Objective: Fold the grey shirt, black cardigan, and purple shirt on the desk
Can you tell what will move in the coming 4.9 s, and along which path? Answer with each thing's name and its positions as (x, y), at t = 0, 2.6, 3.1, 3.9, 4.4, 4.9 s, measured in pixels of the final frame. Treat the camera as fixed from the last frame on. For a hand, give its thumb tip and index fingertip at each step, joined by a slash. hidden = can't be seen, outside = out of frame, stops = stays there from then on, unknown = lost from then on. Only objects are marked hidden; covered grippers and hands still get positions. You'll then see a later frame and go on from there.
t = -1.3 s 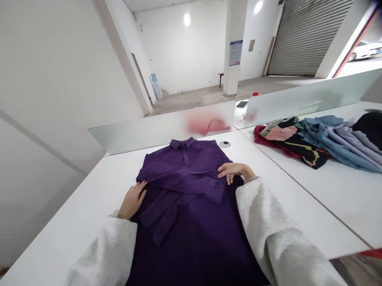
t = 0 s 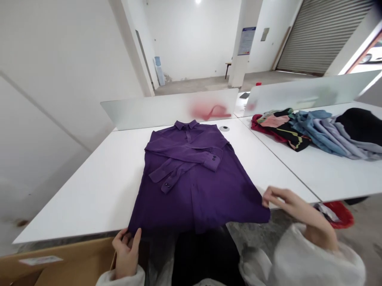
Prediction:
purple button-up shirt: (194, 176) (192, 162) stops
right hand: (265, 195)/(267, 205) (234, 120)/(224, 121) (210, 146)/(209, 143) (193, 167)/(189, 159) (224, 151)/(223, 145) (174, 160)/(172, 153)

